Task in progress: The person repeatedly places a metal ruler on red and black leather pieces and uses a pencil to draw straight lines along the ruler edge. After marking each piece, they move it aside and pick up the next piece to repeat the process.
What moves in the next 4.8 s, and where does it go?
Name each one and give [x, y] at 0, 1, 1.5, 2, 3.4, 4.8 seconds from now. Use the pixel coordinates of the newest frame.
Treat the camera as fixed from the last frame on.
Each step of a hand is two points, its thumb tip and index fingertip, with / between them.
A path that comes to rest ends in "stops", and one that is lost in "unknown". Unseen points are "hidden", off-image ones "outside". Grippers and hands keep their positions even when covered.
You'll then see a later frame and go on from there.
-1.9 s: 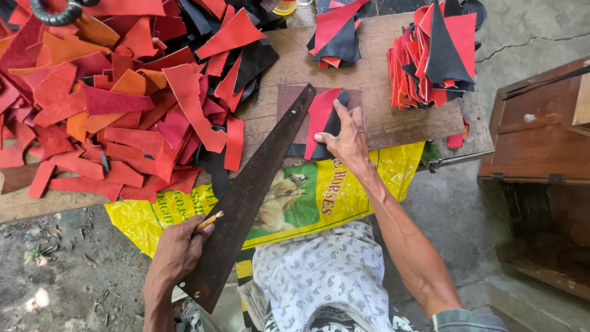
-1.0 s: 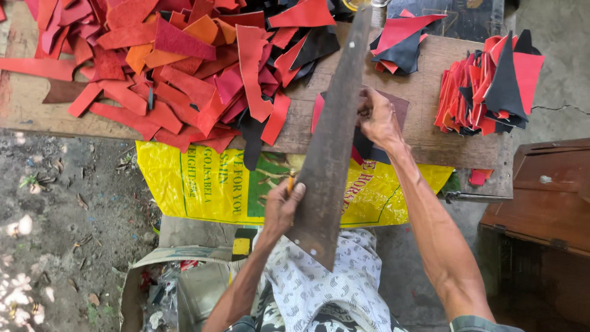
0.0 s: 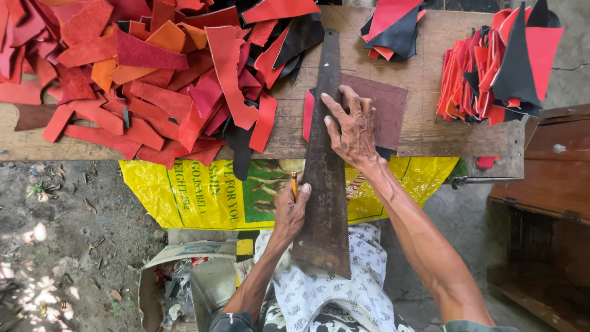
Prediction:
metal saw blade used as ruler: [324, 166] [331, 169] [318, 169] [316, 168] [321, 162] [313, 180]
yellow pencil: [295, 185] [301, 184] [286, 179] [284, 181] [300, 82] [282, 171]
left hand: [308, 185]/[307, 173] [315, 182]/[311, 165] [300, 180]/[298, 163] [300, 181]/[297, 163] [315, 87]/[312, 84] [300, 173]/[306, 178]
right hand: [329, 121]/[324, 97] [341, 112]/[339, 96] [320, 126]/[325, 97] [320, 128]/[323, 95] [318, 138]/[327, 94] [395, 135]/[413, 121]

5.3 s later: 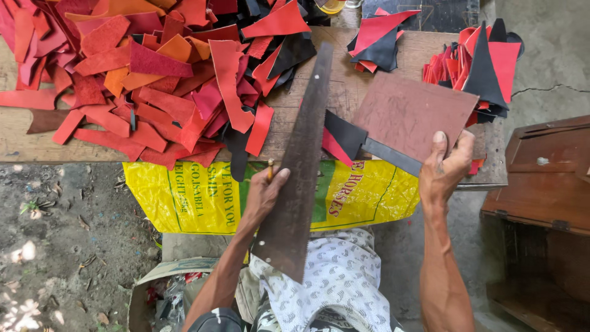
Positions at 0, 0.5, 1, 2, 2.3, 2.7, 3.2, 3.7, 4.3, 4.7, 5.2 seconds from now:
metal saw blade used as ruler: [299, 173] [270, 167] [306, 168] [307, 158] [307, 157] [304, 154] [306, 156] stops
yellow pencil: [270, 171] [231, 182] [279, 166] [282, 168] [283, 168] [276, 164] [279, 169] [252, 108] [271, 90] [279, 88] [288, 94]
red and black leather piece: [336, 138] [325, 129] [328, 127] [296, 108] stops
left hand: [288, 171]/[284, 183] [253, 178]/[248, 193] [295, 162]/[298, 172] [298, 162]/[299, 169] [297, 163]/[298, 169] [288, 167]/[287, 164] [293, 166]/[292, 169] [267, 108]/[273, 105] [282, 86]/[287, 90] [296, 86]/[293, 86] [299, 94]/[299, 88]
right hand: [439, 128]/[447, 126] [331, 158]/[335, 126] [328, 146]/[328, 112] [309, 118]/[306, 94] [309, 119]/[306, 95] [301, 138]/[305, 94] [300, 141]/[304, 96] [303, 142]/[306, 95] stops

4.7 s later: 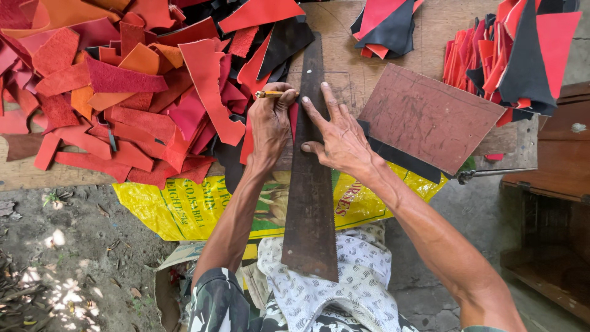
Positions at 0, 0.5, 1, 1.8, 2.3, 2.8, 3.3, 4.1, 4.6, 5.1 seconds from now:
metal saw blade used as ruler: [312, 170] [312, 169] [312, 169] [314, 169] [313, 172] [262, 144] [220, 162] [243, 182] [264, 219] [230, 193]
yellow pencil: [272, 94] [283, 101] [286, 99] [277, 127] [264, 164] [241, 208] [206, 234] [222, 207] [246, 236] [204, 201]
red and black leather piece: [294, 118] [294, 118] [294, 118] [294, 118] [294, 118] [294, 118] [343, 136] [349, 178] [339, 171] [336, 172]
left hand: [292, 91]/[289, 90] [296, 98]/[296, 93] [296, 101]/[294, 95] [291, 125]/[290, 122] [263, 179]/[266, 172] [252, 210]/[246, 217] [222, 224]/[213, 236] [229, 211]/[223, 218] [246, 242]/[237, 246] [216, 208]/[209, 217]
right hand: [306, 150]/[305, 98] [307, 149]/[305, 97] [308, 149]/[306, 97] [310, 147]/[308, 97] [308, 147]/[307, 99] [344, 128]/[350, 96] [362, 141]/[362, 136] [365, 189]/[361, 174] [359, 176]/[357, 155] [352, 164]/[353, 140]

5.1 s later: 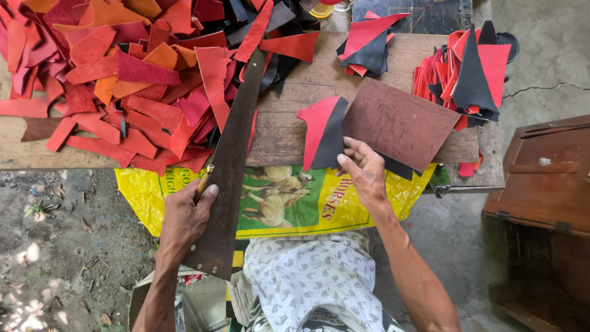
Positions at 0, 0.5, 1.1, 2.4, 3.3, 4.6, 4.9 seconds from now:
metal saw blade used as ruler: [229, 175] [207, 156] [285, 191] [307, 175] [306, 168] stops
yellow pencil: [205, 180] [154, 231] [256, 204] [272, 189] [275, 176] stops
red and black leather piece: [324, 131] [300, 106] stops
left hand: [214, 186]/[207, 197] [189, 219]/[190, 212] [268, 212]/[276, 217] [290, 193]/[296, 192] [292, 175]/[295, 172] stops
right hand: [340, 157]/[340, 138] [343, 160]/[347, 143] [328, 147]/[329, 132] [330, 123]/[326, 105] [316, 125]/[315, 95] stops

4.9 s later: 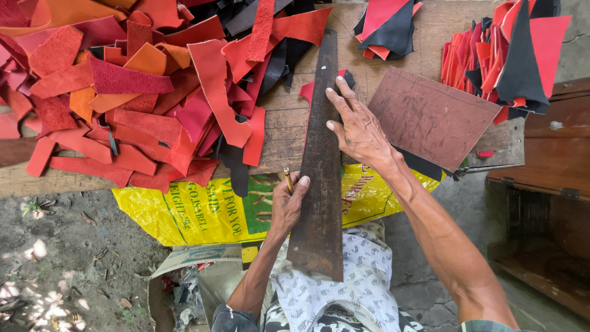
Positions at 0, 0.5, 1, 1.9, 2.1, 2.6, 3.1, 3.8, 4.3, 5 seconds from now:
metal saw blade used as ruler: [320, 168] [319, 168] [318, 167] [323, 165] [324, 165] [325, 164] [322, 166] [310, 174] [240, 194] [235, 183]
yellow pencil: [288, 181] [289, 181] [287, 180] [288, 75] [293, 74] [298, 88] [299, 85] [274, 202] [189, 223] [189, 231]
red and black leather piece: [309, 93] [309, 93] [309, 93] [309, 93] [309, 93] [309, 93] [309, 93] [309, 93] [309, 93] [325, 123]
left hand: [307, 179]/[310, 178] [307, 179]/[311, 179] [306, 178]/[312, 175] [309, 75]/[305, 74] [312, 76]/[307, 77] [314, 88]/[311, 88] [316, 87]/[312, 88] [288, 207]/[290, 204] [216, 231]/[224, 223] [216, 237]/[223, 224]
right hand: [331, 125]/[329, 90] [325, 131]/[321, 89] [314, 147]/[321, 88] [318, 146]/[325, 87] [319, 145]/[325, 86] [320, 144]/[326, 85] [318, 146]/[324, 88] [339, 130]/[350, 86] [397, 115]/[393, 106] [332, 107]/[327, 86]

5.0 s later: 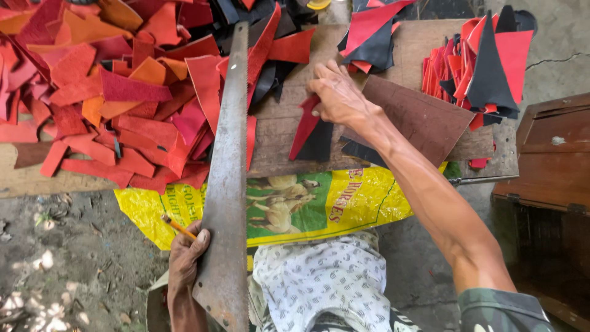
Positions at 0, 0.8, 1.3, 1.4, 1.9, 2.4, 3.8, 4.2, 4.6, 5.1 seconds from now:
metal saw blade used as ruler: [227, 184] [290, 206] [304, 179] [307, 177] [309, 171] [310, 171] [306, 163] [306, 159] [310, 157] [313, 151]
yellow pencil: [180, 228] [254, 218] [266, 200] [269, 199] [277, 200] [282, 180] [282, 181] [284, 182] [246, 108] [275, 74]
red and black leather piece: [313, 131] [318, 113] [332, 105] stops
left hand: [205, 234]/[214, 223] [271, 229]/[280, 223] [285, 206]/[291, 201] [289, 204]/[293, 197] [295, 205]/[298, 199] [298, 180]/[300, 181] [296, 181]/[301, 183] [296, 189]/[293, 185] [265, 101]/[270, 100] [293, 73]/[291, 72]
right hand: [315, 114]/[310, 94] [327, 142]/[330, 125] [344, 132]/[338, 121] [343, 122]/[336, 112] [308, 131]/[305, 95] [310, 131]/[306, 91] [300, 149]/[304, 88] [300, 147]/[306, 87] [305, 146]/[308, 87] [307, 143]/[310, 84]

